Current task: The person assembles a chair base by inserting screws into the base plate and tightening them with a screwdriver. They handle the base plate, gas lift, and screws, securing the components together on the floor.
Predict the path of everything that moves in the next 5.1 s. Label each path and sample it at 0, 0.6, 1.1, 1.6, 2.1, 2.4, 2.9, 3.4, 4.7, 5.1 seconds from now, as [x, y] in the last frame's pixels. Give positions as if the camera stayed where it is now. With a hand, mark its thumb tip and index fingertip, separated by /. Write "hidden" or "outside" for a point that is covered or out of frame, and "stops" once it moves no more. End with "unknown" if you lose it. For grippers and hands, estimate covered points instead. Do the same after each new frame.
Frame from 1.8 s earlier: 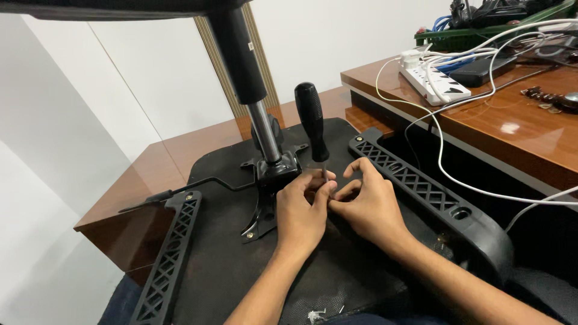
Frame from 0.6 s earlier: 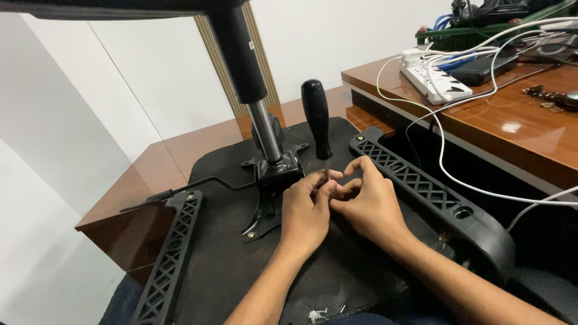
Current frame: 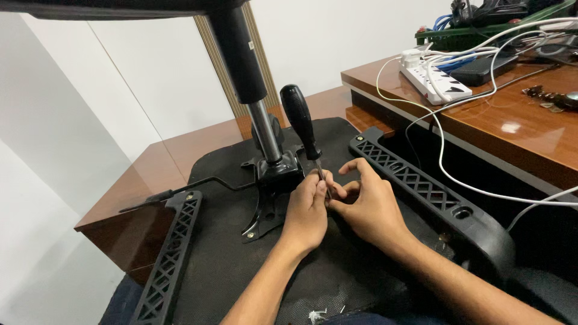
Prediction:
black-handled screwdriver: [311, 146] [326, 143] [316, 147] [330, 150] [314, 148] [310, 148] [312, 146] [314, 128] [319, 125] [323, 137]
left hand: [323, 179]/[335, 189] [334, 178]/[334, 174] [322, 180]/[333, 179] [341, 179]/[333, 175] [326, 177]/[336, 170] [323, 176]/[328, 166] [326, 145]/[324, 183] [343, 105]/[328, 131] [328, 122]/[313, 116] [337, 133]/[312, 125]
right hand: [331, 202]/[344, 173] [332, 199]/[348, 182] [329, 203]/[343, 177] [332, 193]/[346, 181] [329, 198]/[348, 176] [328, 200]/[346, 178] [330, 204]/[348, 179] [329, 203]/[346, 184] [331, 204]/[330, 188] [331, 204]/[336, 195]

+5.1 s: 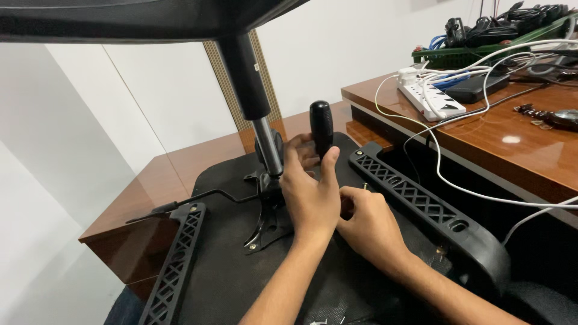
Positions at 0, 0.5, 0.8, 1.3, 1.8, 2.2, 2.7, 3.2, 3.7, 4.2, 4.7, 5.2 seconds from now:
black-handled screwdriver: [324, 150] [322, 146] [322, 158] [315, 155] [322, 159] [328, 159] [318, 161] [324, 158] [327, 160] [314, 163] [326, 162] [323, 160]
left hand: [338, 146]/[313, 138] [327, 152]/[322, 139] [339, 154]/[329, 156] [314, 156]/[324, 154] [341, 168]/[326, 152] [339, 179]/[329, 159] [328, 182]/[315, 149] [333, 185]/[328, 180] [329, 188]/[332, 183] [328, 187]/[328, 179] [333, 190]/[332, 186] [331, 190]/[337, 184]
right hand: [331, 216]/[336, 207] [331, 215]/[330, 203] [332, 212]/[332, 201] [329, 219]/[328, 202] [332, 212]/[334, 200] [332, 206]/[337, 199] [331, 209]/[337, 168] [333, 205]/[328, 193] [330, 206]/[336, 189] [327, 210]/[326, 190] [332, 207]/[338, 201] [327, 206]/[339, 191]

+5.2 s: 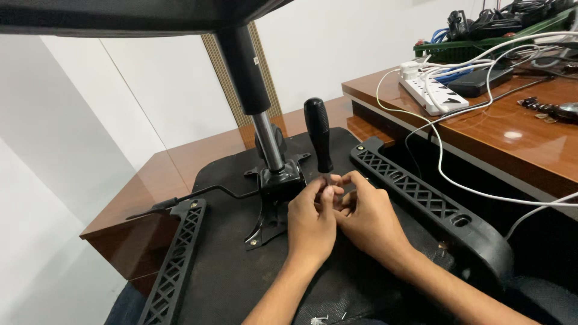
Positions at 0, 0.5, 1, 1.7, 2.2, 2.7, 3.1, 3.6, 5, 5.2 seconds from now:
left hand: [331, 187]/[338, 180] [344, 191]/[339, 187] [334, 189]/[337, 184] [333, 189]/[335, 184] [331, 189]/[334, 184] [338, 189]/[335, 182] [327, 187]/[334, 178] [336, 189]/[333, 179] stops
right hand: [328, 203]/[339, 187] [335, 200]/[347, 197] [332, 206]/[343, 192] [333, 205]/[344, 193] [332, 207]/[343, 186] [333, 206]/[346, 192] [330, 207]/[345, 192] [332, 201]/[345, 190] [329, 207]/[347, 193] [332, 205]/[339, 191]

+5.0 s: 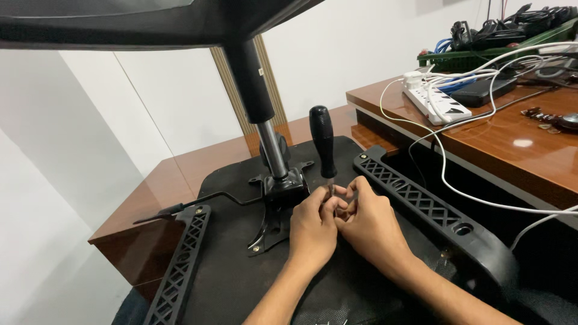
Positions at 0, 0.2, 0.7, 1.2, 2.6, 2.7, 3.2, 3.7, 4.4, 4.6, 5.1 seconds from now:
black-handled screwdriver: [327, 163] [326, 164] [322, 165] [310, 149] [328, 151] [326, 153] [326, 168] [318, 135] [332, 169] stops
left hand: [334, 198]/[343, 195] [336, 194]/[340, 192] [336, 195]/[330, 200] [319, 140]/[313, 138] [341, 135]/[336, 143] [343, 129]/[340, 151] [347, 129]/[324, 151] [338, 104]/[316, 108] [331, 102]/[330, 130] [339, 103]/[338, 131] [341, 101]/[337, 130]
right hand: [333, 214]/[351, 200] [336, 212]/[343, 198] [336, 210]/[336, 201] [336, 215]/[338, 209] [336, 223]/[346, 219] [335, 220]/[342, 215] [337, 214]/[333, 205] [338, 214]/[339, 208] [334, 214]/[335, 202] [334, 207]/[335, 199] [341, 209]/[335, 204]

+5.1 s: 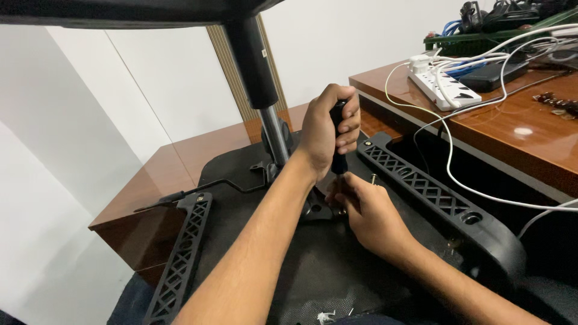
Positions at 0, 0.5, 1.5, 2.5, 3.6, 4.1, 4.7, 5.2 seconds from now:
black-handled screwdriver: [339, 160] [344, 106] [334, 157] [348, 169] [345, 159] [364, 148] [329, 165] [329, 165]
left hand: [347, 86]/[341, 117] [327, 76]/[355, 99] [327, 73]/[343, 96] [351, 85]/[348, 121] [259, 232]/[256, 220] [268, 216]/[254, 226] [268, 215]/[256, 227] [258, 207]/[257, 203]
right hand: [342, 199]/[336, 194] [341, 196]/[338, 185] [339, 198]/[333, 189] [342, 201]/[337, 197] [337, 191]/[340, 168] [372, 173]/[378, 171] [340, 173]/[350, 169] [384, 179]/[369, 177]

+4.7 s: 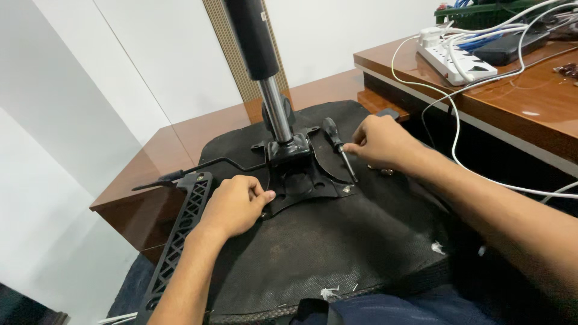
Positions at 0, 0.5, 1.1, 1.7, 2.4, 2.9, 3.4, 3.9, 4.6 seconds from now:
small metal screw: [374, 164] [374, 161] [319, 131] [273, 137] [251, 143] [254, 143] [256, 142] [255, 141] hidden
left hand: [273, 194]/[260, 206] [261, 185]/[261, 182] [269, 160]/[269, 142] [266, 143]/[268, 135] [248, 142]/[246, 140] [252, 141]/[250, 138] [254, 141]/[251, 139] [256, 141]/[252, 140] [252, 144]/[247, 141]
right hand: [346, 150]/[357, 145] [392, 155]/[377, 153] [325, 131]/[331, 130] [271, 125]/[269, 147] [326, 118]/[323, 125] [332, 123]/[327, 131] [333, 130]/[331, 135] [335, 162]/[343, 147] [335, 160]/[345, 147]

